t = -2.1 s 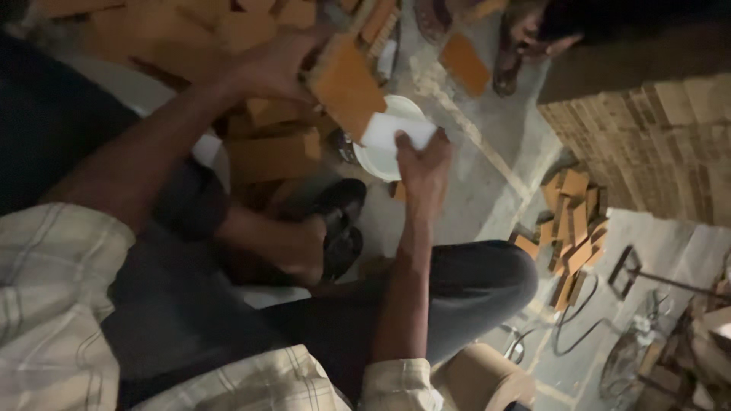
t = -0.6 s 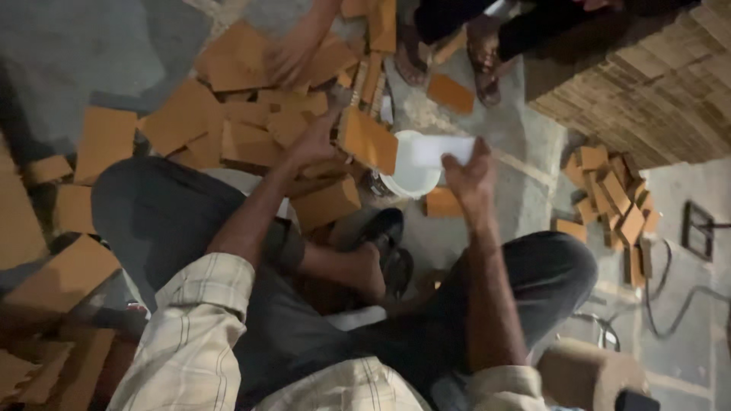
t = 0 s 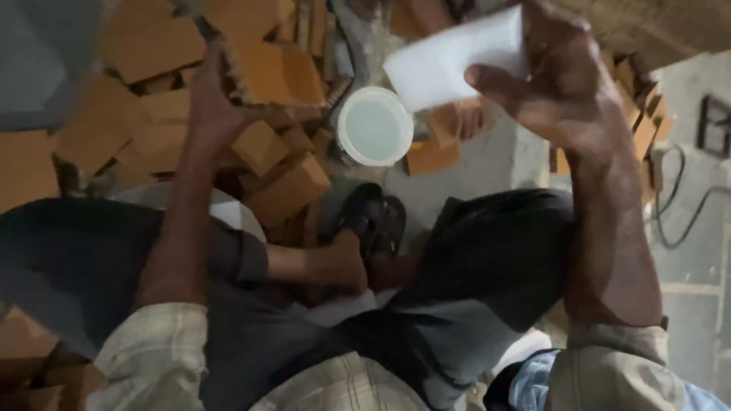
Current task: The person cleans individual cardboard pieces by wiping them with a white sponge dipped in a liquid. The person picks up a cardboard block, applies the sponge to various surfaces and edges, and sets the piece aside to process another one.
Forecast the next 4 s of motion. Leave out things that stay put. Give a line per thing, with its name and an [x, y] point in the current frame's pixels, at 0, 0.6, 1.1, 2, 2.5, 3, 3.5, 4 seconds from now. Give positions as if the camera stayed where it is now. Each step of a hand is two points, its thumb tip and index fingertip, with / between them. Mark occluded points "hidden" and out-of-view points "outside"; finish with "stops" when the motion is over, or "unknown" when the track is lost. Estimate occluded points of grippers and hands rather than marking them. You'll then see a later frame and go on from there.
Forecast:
white sponge: [457, 59] [461, 78] [463, 87] [422, 45] [414, 57] [422, 57] [403, 64] [402, 67]
brown honeycomb cardboard block: [275, 75] [276, 73] [294, 57] [318, 69] [318, 64] [320, 68] [309, 67] [300, 66]
left hand: [278, 105]/[233, 31] [277, 103]/[243, 37] [285, 99]/[245, 21] [299, 114]/[262, 23] [290, 106]/[251, 21] [290, 103]/[254, 22] [284, 99]/[261, 51] [276, 90]/[258, 56]
right hand: [471, 72]/[482, 42] [463, 93]/[475, 41] [472, 93]/[493, 41] [445, 60]/[429, 29] [445, 63]/[416, 53] [463, 48]/[442, 34] [442, 64]/[420, 58] [439, 61]/[418, 73]

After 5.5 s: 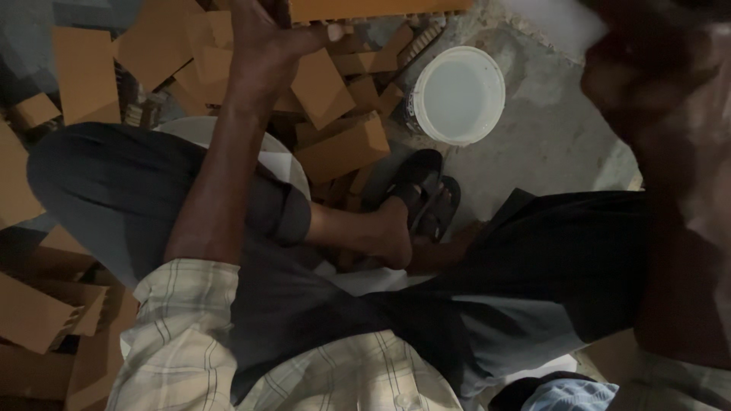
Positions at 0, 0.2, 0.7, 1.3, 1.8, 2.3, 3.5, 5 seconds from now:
white sponge: [554, 21] [528, 27] [582, 5] [539, 6] outside outside outside outside
brown honeycomb cardboard block: [379, 9] [379, 11] [393, 21] outside [384, 5] [380, 19] outside outside
left hand: [335, 31]/outside [336, 30]/outside [338, 48]/[321, 13] [341, 46]/outside [345, 55]/outside [344, 67]/outside [326, 26]/outside outside
right hand: [610, 42]/[579, 13] [609, 44]/[566, 6] [647, 25]/[654, 13] [562, 10]/outside [548, 8]/outside outside [557, 3]/outside outside

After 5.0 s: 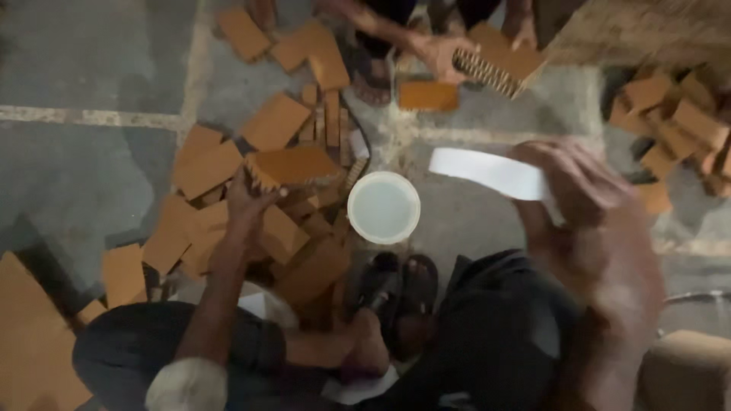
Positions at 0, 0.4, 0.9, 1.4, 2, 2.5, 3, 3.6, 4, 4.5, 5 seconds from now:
white sponge: [489, 172] [506, 168] [511, 166] [425, 178] [416, 194] [407, 198] [407, 207] [396, 195] [365, 213] [402, 194] [382, 183]
brown honeycomb cardboard block: [294, 167] [371, 133] [412, 141] stops
brown honeycomb cardboard block: [280, 234] [280, 234] [280, 234] [280, 234] [280, 234] [274, 225] [269, 199] [243, 217] [264, 231] [257, 224] [269, 184]
left hand: [281, 188]/[261, 157] [362, 149]/[355, 125] [359, 148]/[353, 124] [257, 210]/[250, 208] [262, 226]/[269, 198] [266, 229]/[273, 207] [257, 214]/[259, 201] [242, 216]/[210, 185] [233, 215]/[226, 216] [213, 211]/[217, 194] [241, 194]/[231, 178]
right hand: [506, 190]/[508, 162] [535, 182]/[529, 149] [543, 193]/[532, 142] [460, 197]/[445, 162] [432, 205]/[429, 180] [414, 216]/[418, 189] [417, 225]/[422, 194] [405, 209]/[400, 179] [377, 219]/[377, 195] [412, 204]/[418, 174] [389, 189]/[388, 166]

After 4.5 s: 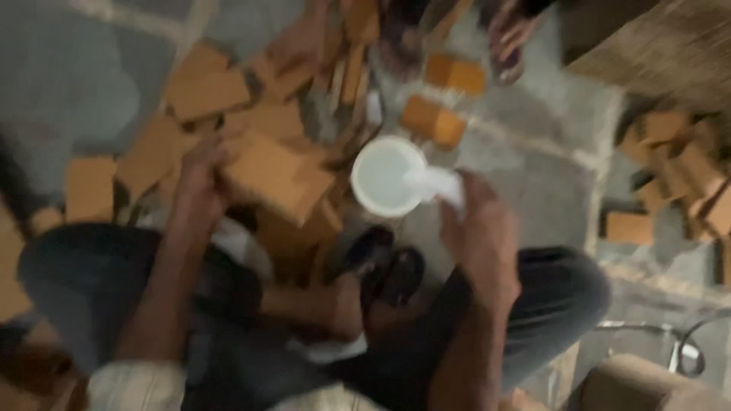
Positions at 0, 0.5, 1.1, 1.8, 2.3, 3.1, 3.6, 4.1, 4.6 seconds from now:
white sponge: [436, 186] [414, 168] [403, 175] [399, 170] [400, 172] [405, 166] [406, 165] [416, 163] [384, 150]
brown honeycomb cardboard block: [274, 175] [301, 138] [305, 151] [308, 148] [312, 152] [309, 149] [317, 150] [318, 147] [339, 144]
left hand: [227, 147]/[234, 128] [264, 137]/[257, 116] [308, 178]/[292, 106] [306, 188]/[282, 104] [308, 190]/[291, 110] [309, 186]/[293, 109] [315, 190]/[303, 116] [320, 186]/[299, 114] [317, 182]/[322, 117]
right hand: [443, 199]/[458, 171] [420, 176]/[427, 152] [410, 178]/[414, 156] [407, 176]/[413, 154] [409, 177]/[416, 155] [411, 172]/[419, 151] [414, 171]/[421, 153] [426, 166]/[433, 159] [389, 150]/[404, 145]

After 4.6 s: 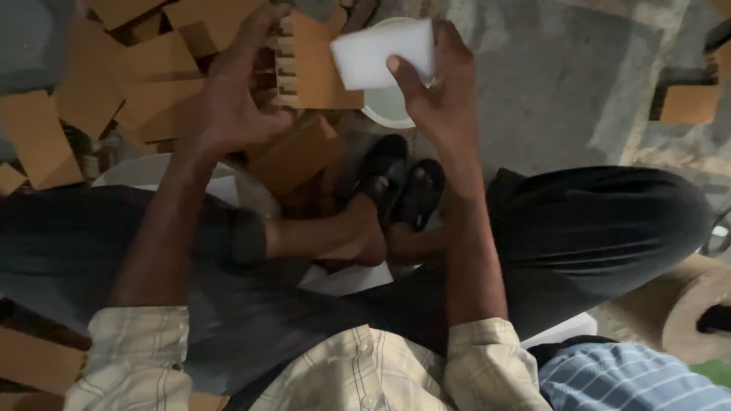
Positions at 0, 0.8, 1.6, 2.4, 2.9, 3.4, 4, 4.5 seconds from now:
white sponge: [384, 55] [401, 52] [391, 64] [351, 70] [382, 80] [412, 82] [400, 104] [398, 98]
brown honeycomb cardboard block: [316, 64] [320, 74] [315, 78] [312, 102] [309, 75] [318, 81] [321, 81] [316, 83]
left hand: [300, 112]/[287, 12] [297, 117]/[282, 23] [296, 122]/[276, 24] [306, 123]/[282, 25] [295, 116]/[269, 23] [303, 117]/[290, 28] [306, 119]/[283, 25] [305, 123]/[288, 33]
right hand: [390, 54]/[411, 42] [406, 55]/[426, 35] [390, 65]/[409, 54] [364, 73]/[379, 58] [393, 82]/[426, 63] [420, 90]/[433, 60] [409, 111]/[412, 81] [406, 106]/[414, 79]

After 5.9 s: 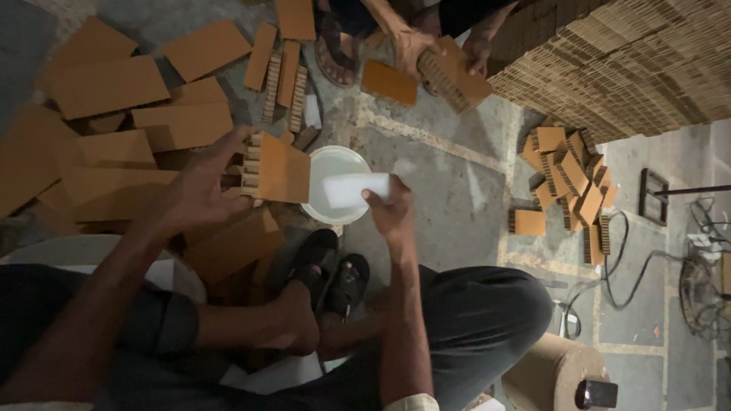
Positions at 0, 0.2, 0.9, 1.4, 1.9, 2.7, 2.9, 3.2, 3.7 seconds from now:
white sponge: [355, 190] [364, 183] [333, 168] [328, 175] [335, 181] [342, 155] [346, 157] [342, 158] [316, 161]
brown honeycomb cardboard block: [278, 168] [279, 160] [285, 148] [297, 149] [291, 152] [297, 162] [296, 160] [295, 158] [279, 158]
left hand: [257, 199]/[255, 123] [260, 193]/[252, 120] [266, 184]/[264, 118] [268, 182]/[266, 116] [270, 182]/[266, 118] [263, 180]/[271, 120] [263, 180]/[273, 121] [264, 181]/[274, 115] [235, 165]/[225, 142]
right hand: [364, 191]/[373, 184] [376, 186]/[382, 182] [342, 175]/[351, 158] [341, 179]/[346, 163] [346, 180]/[345, 169] [338, 158]/[357, 145] [343, 158]/[356, 146] [343, 164]/[353, 145] [340, 163]/[348, 155]

